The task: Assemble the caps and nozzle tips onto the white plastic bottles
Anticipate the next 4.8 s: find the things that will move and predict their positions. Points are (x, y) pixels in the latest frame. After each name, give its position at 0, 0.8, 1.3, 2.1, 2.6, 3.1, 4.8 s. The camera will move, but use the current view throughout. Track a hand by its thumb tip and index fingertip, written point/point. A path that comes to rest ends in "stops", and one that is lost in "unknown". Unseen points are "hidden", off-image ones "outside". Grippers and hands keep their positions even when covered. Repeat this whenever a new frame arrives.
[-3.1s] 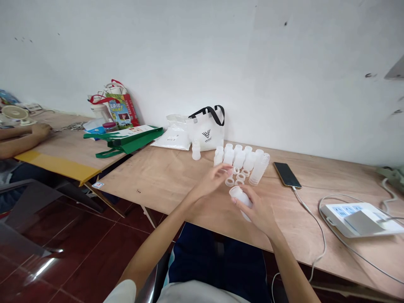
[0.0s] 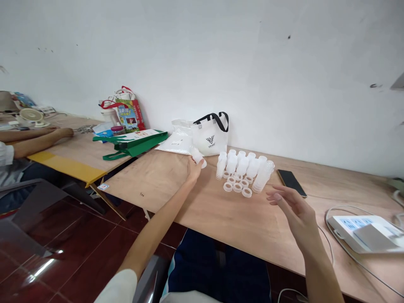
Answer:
white plastic bottle: hidden (242, 219) (234, 213) (231, 216) (235, 213) (243, 218) (243, 213)
clear bottle cap: hidden (234, 200) (226, 200) (221, 202) (224, 198) (226, 200) hidden
right hand: (276, 196)/(273, 189) (234, 214)/(231, 198) (226, 216)/(228, 210) (225, 217)/(230, 213) (228, 214)/(230, 209) (232, 217)/(229, 208) (237, 215)/(239, 211)

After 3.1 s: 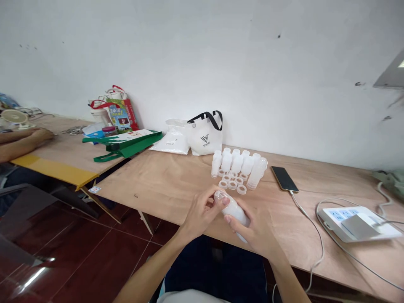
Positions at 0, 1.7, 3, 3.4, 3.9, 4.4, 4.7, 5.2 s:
white plastic bottle: (234, 213) (237, 210) (234, 207) (245, 218) (250, 210) stops
white plastic ring cap: hidden (230, 205) (226, 200) (239, 204) (244, 196) stops
clear nozzle tip: hidden hidden hidden (216, 187) (211, 149) (217, 155) stops
left hand: (229, 197)/(227, 201) (229, 199)/(229, 202) (223, 192)/(225, 198) (216, 185)/(218, 186) (214, 147)/(217, 148) (217, 154)/(219, 156) (217, 151)/(220, 153) (218, 154)/(221, 156)
right hand: (226, 213)/(223, 205) (231, 212)/(233, 208) (226, 210)/(226, 202) (237, 213)/(232, 206) (242, 204)/(240, 201) (243, 201)/(240, 196) stops

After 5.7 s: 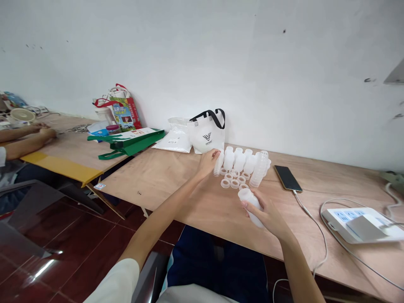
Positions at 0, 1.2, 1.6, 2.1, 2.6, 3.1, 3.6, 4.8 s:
white plastic bottle: (251, 206) (250, 207) (250, 207) (249, 207) (248, 208) (249, 208) (249, 209) (231, 212)
left hand: (220, 153)/(223, 154) (222, 155)/(222, 156) (223, 155)/(222, 156) (223, 155)/(222, 154) (223, 155)/(221, 155) (223, 157)/(221, 157) (224, 160)/(221, 157) (230, 200)/(217, 213)
right hand: (243, 201)/(242, 198) (241, 202)/(242, 200) (241, 202)/(241, 200) (241, 203)/(241, 200) (240, 203)/(241, 202) (240, 204)/(241, 201) (240, 204)/(240, 201) (229, 210)/(236, 212)

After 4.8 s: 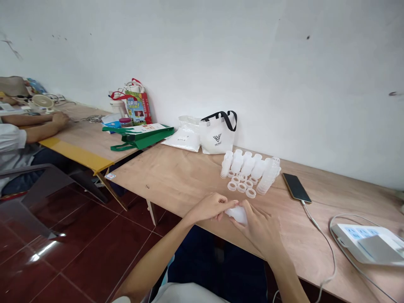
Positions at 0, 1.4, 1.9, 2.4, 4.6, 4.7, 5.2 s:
white plastic bottle: (238, 215) (298, 178) (279, 171) hidden hidden hidden hidden
left hand: (239, 203)/(224, 215) (222, 196)/(223, 194) (225, 194)/(226, 192) (239, 182)/(241, 179) (241, 179)/(245, 176) (240, 180)/(244, 177) (242, 181)/(242, 182)
right hand: (236, 213)/(243, 216) (299, 179)/(306, 176) (283, 167)/(283, 166) (291, 184)/(292, 179) (249, 199)/(245, 193) (247, 201)/(244, 194) (253, 183)/(251, 181)

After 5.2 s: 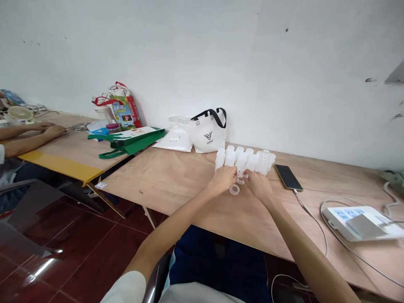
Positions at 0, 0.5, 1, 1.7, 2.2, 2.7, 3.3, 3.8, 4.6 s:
clear nozzle tip: (222, 151) (222, 151) (222, 151) (222, 151) (222, 151) (222, 151) (221, 152) (221, 154) (212, 185)
left hand: (236, 177)/(236, 178) (237, 197)/(238, 192) (228, 201)/(223, 207) (223, 197)/(218, 204) (223, 197)/(218, 204) (220, 185)/(216, 182) (222, 163)/(222, 156) (222, 160)/(223, 154) (215, 189)/(214, 187)
right hand: (246, 178)/(245, 176) (249, 194)/(243, 190) (245, 201)/(239, 200) stops

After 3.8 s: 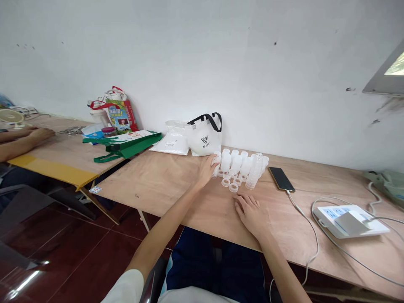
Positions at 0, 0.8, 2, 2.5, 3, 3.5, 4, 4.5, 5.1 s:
white plastic bottle: hidden hidden hidden hidden hidden (249, 194) (239, 198) (241, 196) (235, 190)
white plastic bottle: hidden hidden hidden hidden (268, 170) (252, 211) (243, 212) (242, 211) (236, 206)
clear nozzle tip: (217, 157) (208, 188) (207, 193) (208, 191) (207, 191) (207, 190) hidden hidden hidden
white plastic ring cap: (234, 188) (234, 188) (234, 188) (234, 188) (234, 188) (234, 188) (234, 188) (225, 201) (220, 204)
left hand: (217, 163)/(218, 157) (211, 191)/(211, 190) (215, 200)/(208, 198) (205, 185)/(205, 194) (206, 186)/(206, 195) (207, 186)/(206, 196) (221, 186)/(228, 185) (221, 198)/(223, 203) (224, 205)/(226, 205)
right hand: (238, 203)/(233, 199) (238, 202)/(233, 199) (238, 203)/(234, 200) (280, 171)/(274, 164) (276, 164)/(275, 166) (266, 201)/(260, 203) (259, 209)/(248, 210) (254, 203)/(247, 206) (248, 196)/(238, 194)

